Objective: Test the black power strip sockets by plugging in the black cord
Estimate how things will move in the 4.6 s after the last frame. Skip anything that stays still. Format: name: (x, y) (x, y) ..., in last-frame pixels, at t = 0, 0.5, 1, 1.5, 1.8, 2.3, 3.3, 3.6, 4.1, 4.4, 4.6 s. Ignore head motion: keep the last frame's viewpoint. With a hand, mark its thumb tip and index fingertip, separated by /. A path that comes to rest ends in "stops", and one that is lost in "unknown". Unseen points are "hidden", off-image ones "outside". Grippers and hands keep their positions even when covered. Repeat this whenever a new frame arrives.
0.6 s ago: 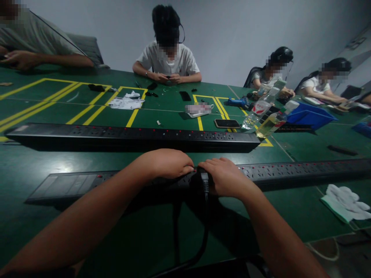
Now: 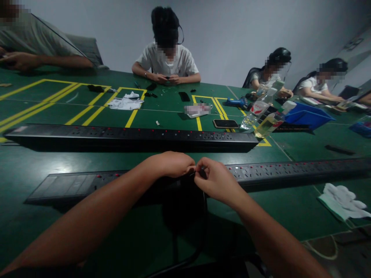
black cord with plug: (206, 213) (202, 216) (191, 216) stops
left hand: (194, 170)/(190, 173) (187, 171)/(186, 173) (181, 163)/(179, 163) (177, 165)/(178, 164) (181, 164)/(180, 165) (191, 165)/(191, 169) (193, 166)/(189, 172) (193, 166)/(189, 172) (184, 169)/(186, 171) (182, 171)/(186, 170) (181, 171)/(185, 170)
right hand: (197, 175)/(197, 173) (189, 173)/(187, 169) (183, 172)/(183, 171) (181, 172)/(181, 172) (183, 173)/(182, 172) (195, 176)/(192, 175) (197, 181)/(192, 178) (197, 181)/(192, 178) (197, 181)/(192, 178) (193, 178)/(189, 174) (181, 178)/(182, 174)

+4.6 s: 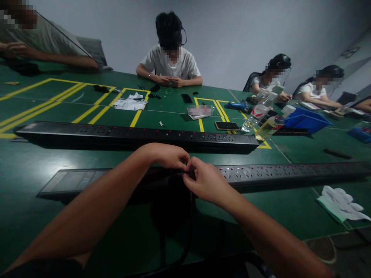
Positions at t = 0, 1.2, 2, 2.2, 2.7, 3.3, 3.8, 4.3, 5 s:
long black power strip: (234, 175) (230, 176) (219, 172) (211, 168) (205, 166) (198, 165) (194, 163) (192, 163) (187, 161)
black cord with plug: (193, 215) (235, 223) stops
left hand: (185, 170)/(189, 169) (198, 171)/(200, 168) (196, 187)/(204, 162) (192, 182)/(198, 158) (183, 180)/(192, 157) (180, 176)/(186, 154) (182, 174)/(186, 156) (185, 175)/(186, 157) (178, 173)/(183, 154)
right hand: (186, 177)/(187, 172) (278, 191)/(274, 185) (237, 183)/(234, 162) (227, 178)/(226, 158) (234, 177)/(234, 157) (233, 174)/(233, 156) (232, 172)/(231, 153) (221, 172)/(220, 153) (218, 169)/(218, 151)

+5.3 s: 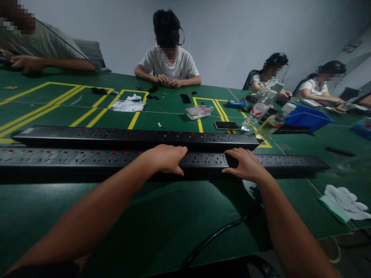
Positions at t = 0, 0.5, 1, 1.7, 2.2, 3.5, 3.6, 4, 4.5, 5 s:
long black power strip: (184, 162) (167, 162) (160, 160) (152, 159) (141, 156) (142, 154) (142, 153) (142, 153) (140, 153) (139, 155)
left hand: (181, 175)/(186, 154) (189, 175)/(193, 155) (183, 172)/(189, 153) (184, 172)/(189, 152) (177, 168)/(179, 152) (199, 162)/(203, 145) (197, 163)/(202, 144) (196, 163)/(201, 145) (185, 163)/(183, 148) (188, 164)/(186, 148)
right hand: (223, 169)/(223, 152) (224, 170)/(224, 152) (221, 167)/(221, 149) (225, 166)/(223, 148) (217, 163)/(218, 147) (236, 158)/(235, 145) (236, 159)/(235, 145) (231, 160)/(231, 145) stops

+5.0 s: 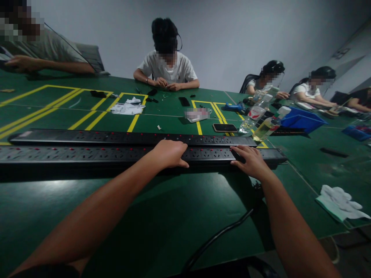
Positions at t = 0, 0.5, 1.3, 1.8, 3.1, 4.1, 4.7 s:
long black power strip: (139, 158) (148, 155) stops
shorter black power strip: (137, 139) (138, 138) (141, 140) (143, 136) (146, 174) (123, 180) (133, 181)
black cord with plug: (232, 225) (232, 225) (232, 225) (232, 225) (232, 225) (232, 225) (236, 241)
left hand: (188, 166)/(186, 150) (174, 143)/(176, 136) (171, 143)/(169, 129) (170, 142)/(168, 129) (190, 182)/(186, 164) (191, 185)/(193, 174) (198, 193)/(208, 166)
right hand: (232, 160)/(231, 147) (228, 147)/(228, 138) (209, 145)/(207, 133) (211, 143)/(211, 129) (245, 175)/(242, 153) (196, 187)/(197, 168) (255, 197)/(261, 198)

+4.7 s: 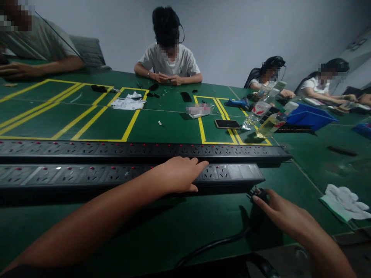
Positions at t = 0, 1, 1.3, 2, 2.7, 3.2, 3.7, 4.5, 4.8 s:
shorter black power strip: (130, 177) (130, 175) (131, 175) (130, 174) (134, 174) (137, 173) (137, 173) (133, 173) (133, 173)
black cord with plug: (235, 237) (252, 218) (246, 214) (239, 211) (241, 208) (241, 206) (241, 207) (237, 209) (234, 208)
left hand: (197, 190)/(208, 163) (213, 186)/(221, 165) (211, 185)/(221, 165) (211, 184)/(221, 165) (212, 184)/(220, 163) (211, 184)/(222, 163) (212, 184)/(222, 163) (196, 183)/(208, 160) (201, 182)/(210, 160)
right hand: (256, 195)/(262, 196) (240, 169)/(240, 164) (231, 168)/(231, 165) (228, 168)/(229, 167) (226, 163)/(231, 167) (226, 164)/(231, 168) (227, 164)/(230, 168) (219, 164)/(220, 161) (217, 166)/(218, 166)

